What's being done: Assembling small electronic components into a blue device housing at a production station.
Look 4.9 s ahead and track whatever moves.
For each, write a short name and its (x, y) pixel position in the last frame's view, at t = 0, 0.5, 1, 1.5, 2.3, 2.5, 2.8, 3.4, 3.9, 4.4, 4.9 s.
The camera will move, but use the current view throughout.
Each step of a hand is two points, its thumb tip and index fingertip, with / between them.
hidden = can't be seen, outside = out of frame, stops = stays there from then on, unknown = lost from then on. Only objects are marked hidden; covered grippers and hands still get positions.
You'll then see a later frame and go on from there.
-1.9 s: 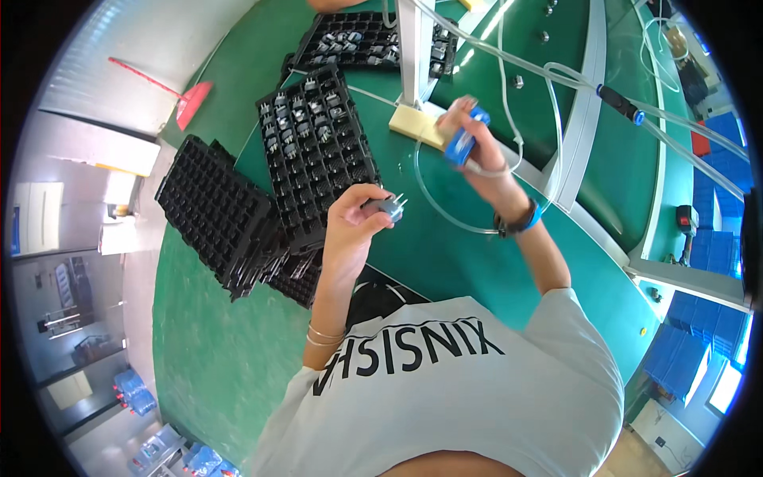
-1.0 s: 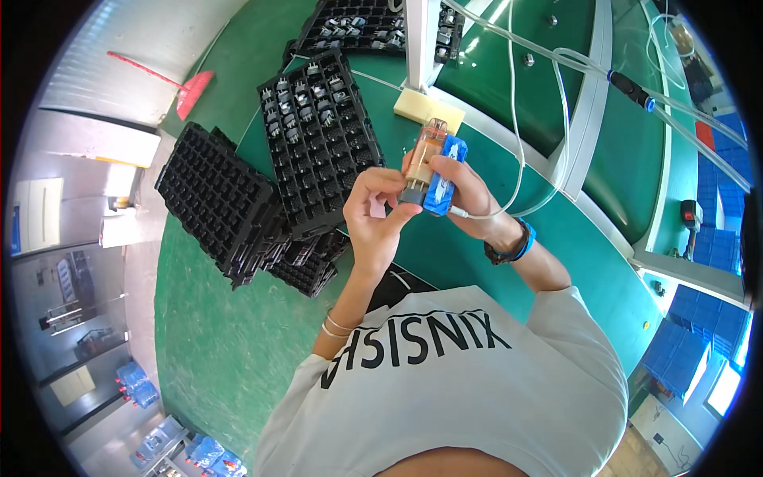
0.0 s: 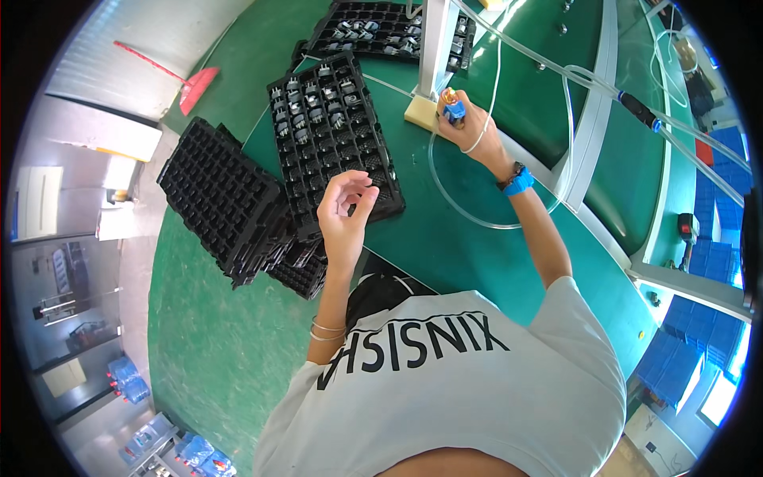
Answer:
blue and amber handheld test fixture with cable: (453, 107) (454, 105) (451, 106) (494, 89) (453, 139) (434, 163) (433, 170) (440, 173) stops
small gray component with metal pins: (449, 119) (446, 119) (444, 118) (492, 88) (551, 56) stops
small gray component with metal pins: (337, 119) (337, 119) (335, 118) (357, 157) (390, 196) (406, 195) (412, 200) (423, 200) stops
left hand: (376, 191)/(364, 174) (336, 141)/(330, 126) (339, 126)/(334, 111) (345, 158)/(341, 143) (386, 204)/(380, 178) (402, 207)/(392, 179) (413, 213)/(399, 181) (424, 208)/(401, 182) (421, 210)/(410, 186) (415, 214)/(407, 189) (418, 214)/(406, 194)
right hand: (442, 118)/(454, 107) (435, 128)/(452, 97) (431, 129)/(449, 96) (480, 87)/(483, 78) (461, 121)/(441, 119) (437, 147)/(410, 145) (435, 155)/(409, 151) (443, 159)/(415, 167) (445, 158)/(418, 160) (445, 154)/(419, 158) (439, 163)/(420, 165)

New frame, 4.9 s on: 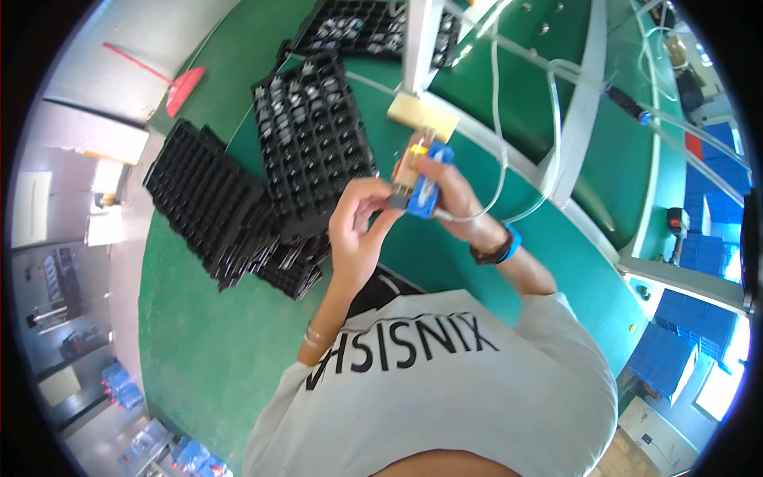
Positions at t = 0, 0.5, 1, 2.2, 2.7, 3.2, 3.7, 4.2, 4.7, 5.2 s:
blue and amber handheld test fixture with cable: (421, 172) (410, 173) (474, 192) (648, 325) (446, 109) (441, 103) (437, 103) (436, 111) stops
small gray component with metal pins: (398, 200) (397, 198) (461, 241) hidden hidden hidden (429, 118) (430, 124) hidden hidden
small gray component with metal pins: hidden hidden hidden hidden hidden hidden hidden (282, 144) (280, 135) (320, 158)
right hand: (419, 163)/(401, 166) (411, 162)/(390, 172) (490, 180)/(445, 188) (615, 355)/(596, 367) (435, 112)/(438, 106) (425, 110)/(438, 104) (418, 133)/(430, 98) (422, 138)/(432, 98) (418, 142)/(429, 99) (418, 135)/(431, 100)

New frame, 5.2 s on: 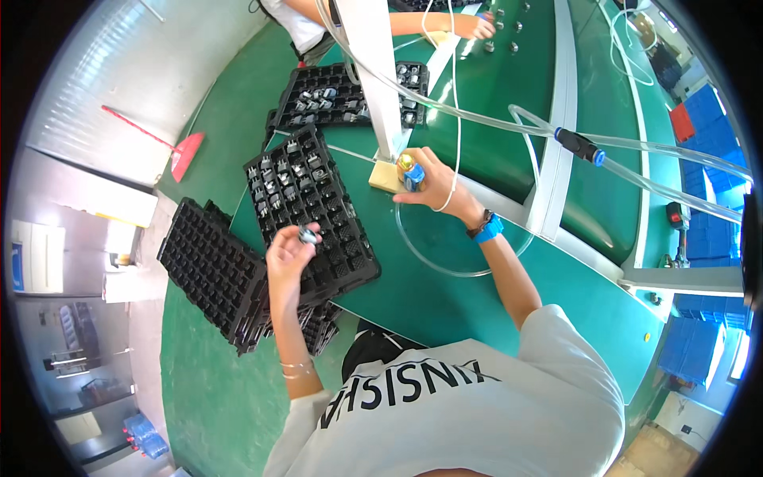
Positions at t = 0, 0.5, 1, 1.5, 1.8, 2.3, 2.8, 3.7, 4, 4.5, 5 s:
blue and amber handheld test fixture with cable: (410, 173) (488, 115) (459, 144) (391, 226) (399, 230) (402, 228) (393, 235) (428, 162) (415, 167) stops
small gray component with metal pins: (309, 236) (352, 273) (367, 275) (367, 266) (374, 270) (369, 272) (369, 266) (409, 180) (410, 183) (401, 185) (402, 187)
left hand: (310, 243)/(304, 228) (350, 282)/(349, 258) (364, 279)/(359, 263) (376, 272)/(362, 252) (382, 273)/(368, 255) (374, 273)/(365, 255) (377, 269)/(367, 256) (343, 270)/(324, 254) (330, 273)/(320, 261) (319, 264)/(313, 254) (296, 193)/(291, 175)
right hand: (398, 196)/(406, 159) (477, 115)/(487, 107) (451, 136)/(450, 142) (394, 200)/(367, 215) (398, 211)/(373, 222) (403, 205)/(379, 220) (390, 220)/(377, 216) (417, 169)/(421, 155) (406, 179)/(412, 161) (395, 189)/(406, 160) (398, 196)/(406, 157)

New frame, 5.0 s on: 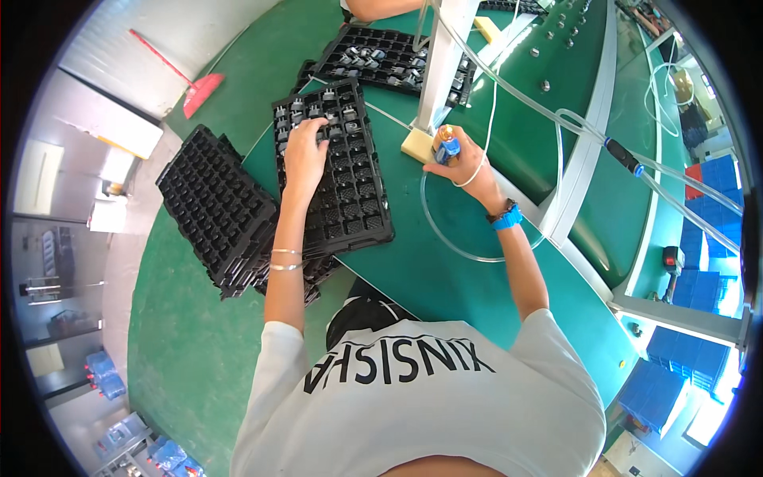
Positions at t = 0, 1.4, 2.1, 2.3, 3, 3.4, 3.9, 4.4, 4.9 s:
blue and amber handheld test fixture with cable: (448, 143) (536, 123) (431, 198) (434, 195) (448, 142) (447, 145) (448, 143) (444, 143) (531, 118)
small gray component with metal pins: (441, 156) hidden (558, 89) stops
small gray component with metal pins: (323, 134) (366, 206) (410, 227) (414, 224) (437, 173) (443, 157) (446, 157) (472, 145) (501, 131)
small gray component with metal pins: (353, 126) (353, 126) (353, 126) (353, 126) (353, 126) (353, 126) (353, 126) (349, 123) (350, 146)
left hand: (325, 141)/(325, 121) (355, 214)/(354, 190) (411, 240)/(398, 212) (419, 238)/(392, 194) (358, 211)/(352, 196) (357, 206)/(351, 191) (348, 135)/(346, 118) (346, 128)/(342, 118) (333, 141)/(343, 134)
right hand: (428, 167)/(446, 133) (527, 116)/(540, 109) (435, 185)/(406, 185) (439, 178)/(409, 178) (438, 153)/(449, 140) (428, 163)/(447, 135) (427, 164)/(446, 133) (431, 153)/(444, 134) (519, 113)/(531, 107)

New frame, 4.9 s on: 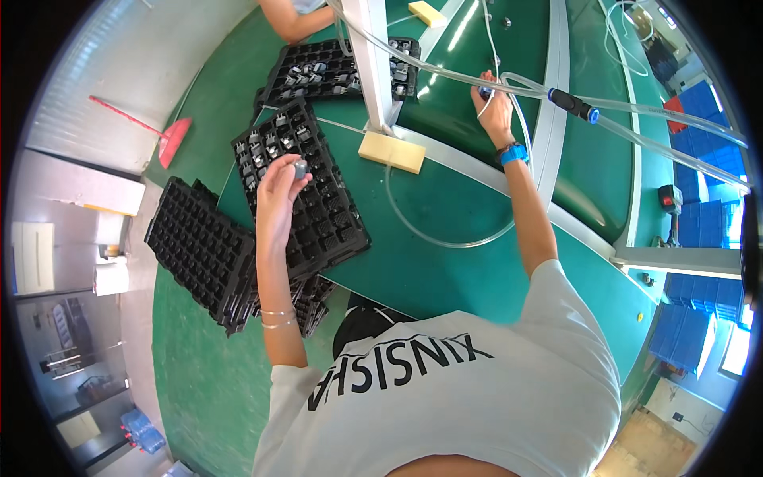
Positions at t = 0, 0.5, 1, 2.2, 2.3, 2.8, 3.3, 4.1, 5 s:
blue and amber handheld test fixture with cable: (486, 89) (435, 134) (382, 195) (403, 138) (402, 138) (402, 137) (400, 140) (486, 86) (385, 202)
small gray component with metal pins: (448, 79) (480, 40) stops
small gray component with metal pins: (299, 169) (319, 228) (337, 239) hidden hidden (391, 153) (394, 154) hidden (454, 89)
small gray component with metal pins: hidden hidden (271, 171) (271, 171) (271, 171) (273, 167) (275, 164) (336, 245) (363, 237)
left hand: (289, 166)/(297, 156) (338, 226)/(332, 201) (364, 236)/(351, 214) (336, 228)/(324, 211) (337, 226)/(325, 212) (284, 182)/(275, 167) (279, 174)/(271, 161) (332, 246)/(341, 222) (364, 246)/(352, 224)
right hand: (473, 87)/(484, 78) (427, 125)/(420, 122) (384, 172)/(357, 177) (391, 147)/(400, 132) (391, 149)/(399, 132) (383, 158)/(395, 125) (383, 161)/(396, 125) (471, 81)/(483, 71) (386, 180)/(359, 185)

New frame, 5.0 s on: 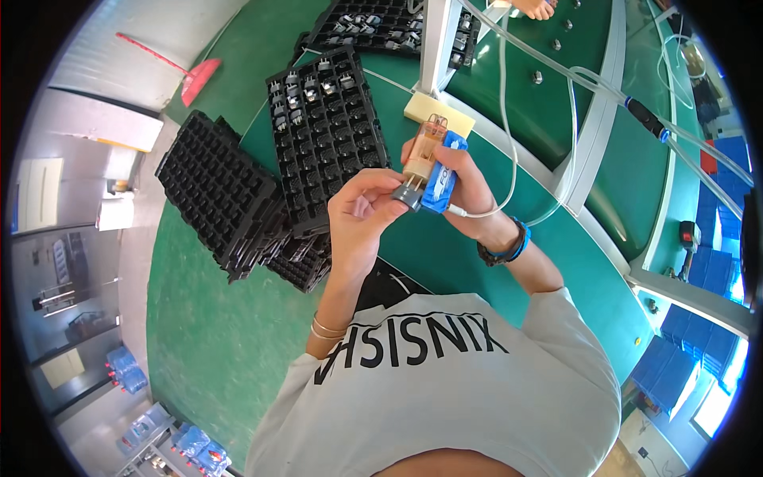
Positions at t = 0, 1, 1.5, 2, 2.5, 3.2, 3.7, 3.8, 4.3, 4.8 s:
blue and amber handheld test fixture with cable: (435, 165) (454, 105) (453, 105) (455, 110) (415, 125) (437, 140) (444, 132) (466, 105) (453, 104) (452, 105)
small gray component with metal pins: (408, 197) hidden hidden hidden (401, 152) stops
small gray component with metal pins: (297, 117) (294, 114) (293, 114) (291, 111) (372, 167) (410, 173) (420, 153) (442, 115) (452, 118) (453, 118)
left hand: (405, 207)/(396, 181) (297, 125)/(292, 111) (295, 124)/(291, 112) (296, 122)/(286, 114) (364, 167)/(376, 153) (408, 179)/(401, 165) (409, 170)/(395, 155) (372, 150)/(360, 136) (280, 134)/(276, 120) (282, 131)/(278, 118)
right hand: (443, 142)/(409, 142) (443, 113)/(452, 102) (438, 116)/(450, 98) (437, 115)/(450, 98) (402, 138)/(409, 119) (437, 125)/(411, 128) (447, 117)/(425, 112) (456, 106)/(452, 100) (442, 112)/(451, 100) (441, 116)/(451, 93)

